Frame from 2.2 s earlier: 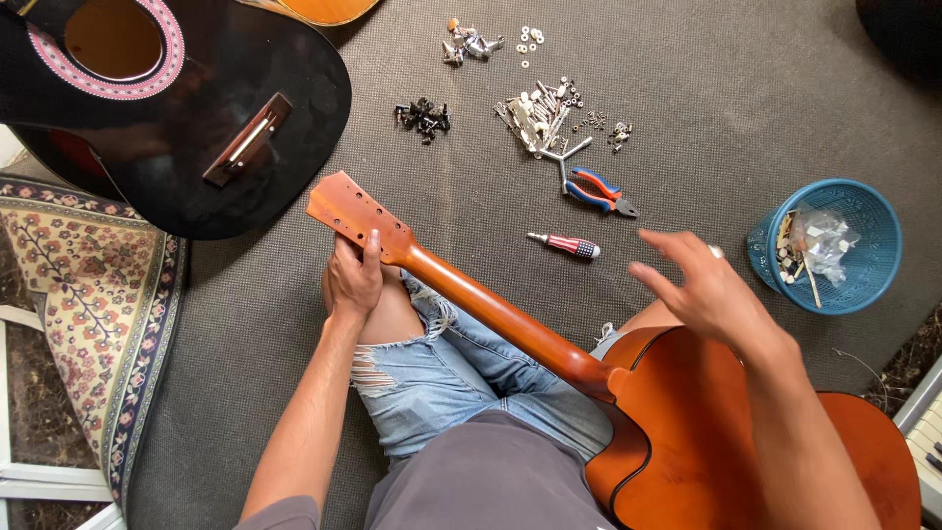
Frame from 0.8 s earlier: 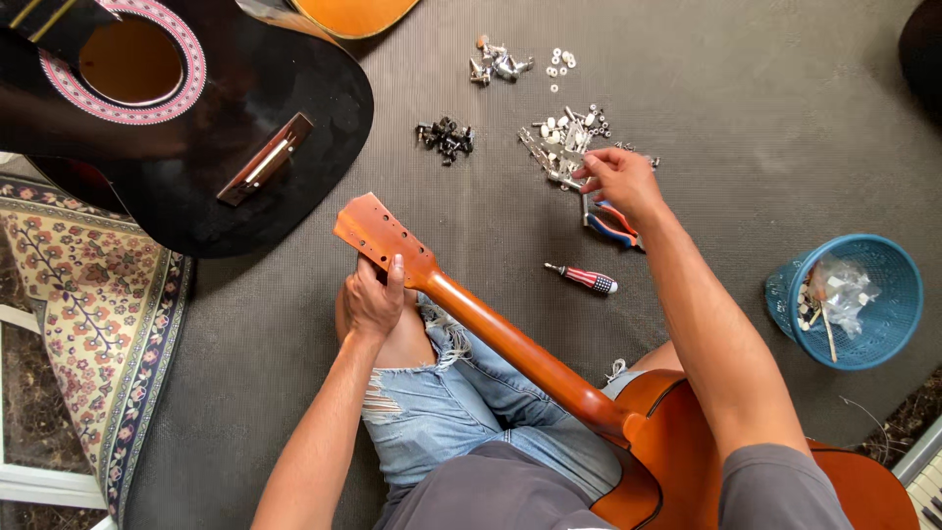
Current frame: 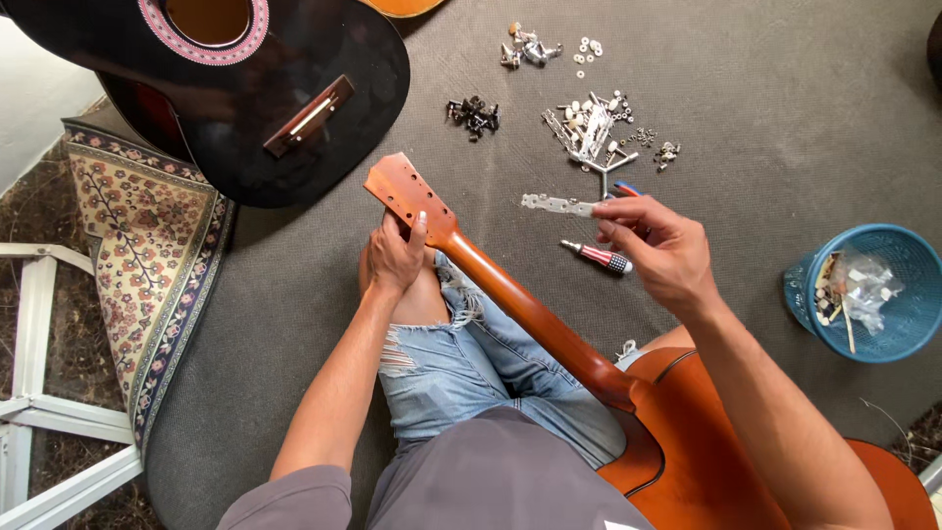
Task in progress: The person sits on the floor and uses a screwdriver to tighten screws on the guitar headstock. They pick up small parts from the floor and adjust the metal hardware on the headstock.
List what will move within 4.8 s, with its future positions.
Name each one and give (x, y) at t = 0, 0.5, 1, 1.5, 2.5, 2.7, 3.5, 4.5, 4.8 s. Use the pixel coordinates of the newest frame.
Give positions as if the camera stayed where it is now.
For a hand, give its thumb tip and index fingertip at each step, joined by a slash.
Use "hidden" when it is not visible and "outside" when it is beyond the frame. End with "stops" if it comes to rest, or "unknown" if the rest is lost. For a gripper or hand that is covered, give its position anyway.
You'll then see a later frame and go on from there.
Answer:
orange-brown acoustic guitar: (639, 396) (636, 400) (637, 398) (629, 396) (608, 405) (609, 414) (620, 399) (669, 482) (682, 491)
metal tuning machine plate: (562, 205) (567, 240) (570, 256) (489, 227) (397, 197) (408, 206) (582, 304) (634, 361) (648, 368)
left hand: (420, 218)/(407, 225) (420, 219)/(406, 226) (421, 217)/(405, 216) (416, 215)/(394, 206) (397, 208)/(351, 181) (398, 209)/(353, 186) (394, 211)/(355, 186) (377, 232)/(325, 198) (423, 226)/(386, 193)
right hand: (602, 227)/(599, 212) (601, 252)/(606, 238) (578, 240)/(605, 213) (486, 222)/(489, 205) (394, 196)/(397, 183) (407, 203)/(411, 193) (588, 315)/(588, 307) (641, 376)/(658, 384) (658, 383)/(665, 384)

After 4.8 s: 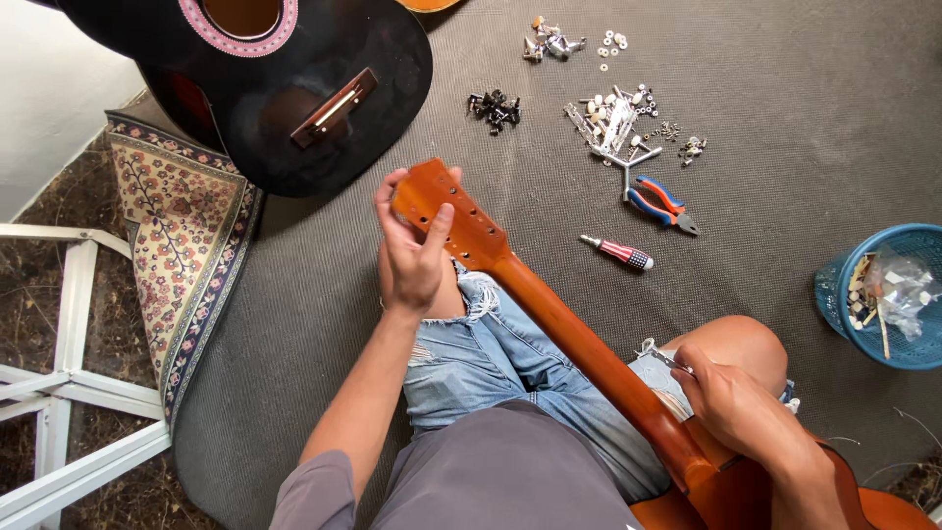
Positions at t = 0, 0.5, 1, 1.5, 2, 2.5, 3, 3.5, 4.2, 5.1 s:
orange-brown acoustic guitar: (701, 480) (688, 441) (672, 429) (671, 424) (673, 426) (684, 421) (686, 417) (678, 416) (673, 413) (671, 411)
metal tuning machine plate: (670, 362) (596, 279) (470, 204) (457, 207) (456, 200) (463, 214) stops
left hand: (445, 210)/(410, 176) (449, 211)/(411, 179) (442, 211)/(404, 180) (445, 209)/(405, 176) (451, 203)/(410, 177) (455, 205)/(423, 167) (458, 209)/(419, 171) (453, 204)/(428, 176) stops
right hand: (679, 377)/(687, 379) (606, 297)/(603, 290) (469, 216)/(464, 192) (457, 223)/(458, 202) (462, 219)/(459, 195) (480, 252)/(491, 231) (485, 250)/(491, 240) stops

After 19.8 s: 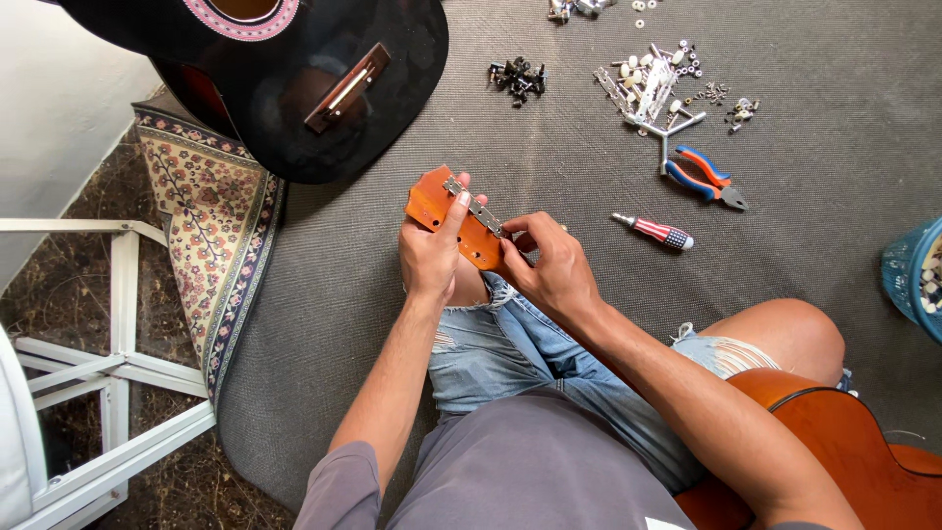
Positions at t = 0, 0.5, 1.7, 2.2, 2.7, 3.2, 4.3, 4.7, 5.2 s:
orange-brown acoustic guitar: (708, 418) (706, 418) (707, 418) (708, 418) (704, 418) (705, 417) (714, 428) (740, 430) (740, 406)
right hand: (502, 244)/(505, 230) (502, 242)/(506, 230) (503, 243)/(507, 232) (505, 243)/(507, 232) (505, 243)/(507, 231) (504, 244)/(506, 229) (521, 244)/(517, 213) (656, 174)/(646, 156) (729, 120)/(726, 110)

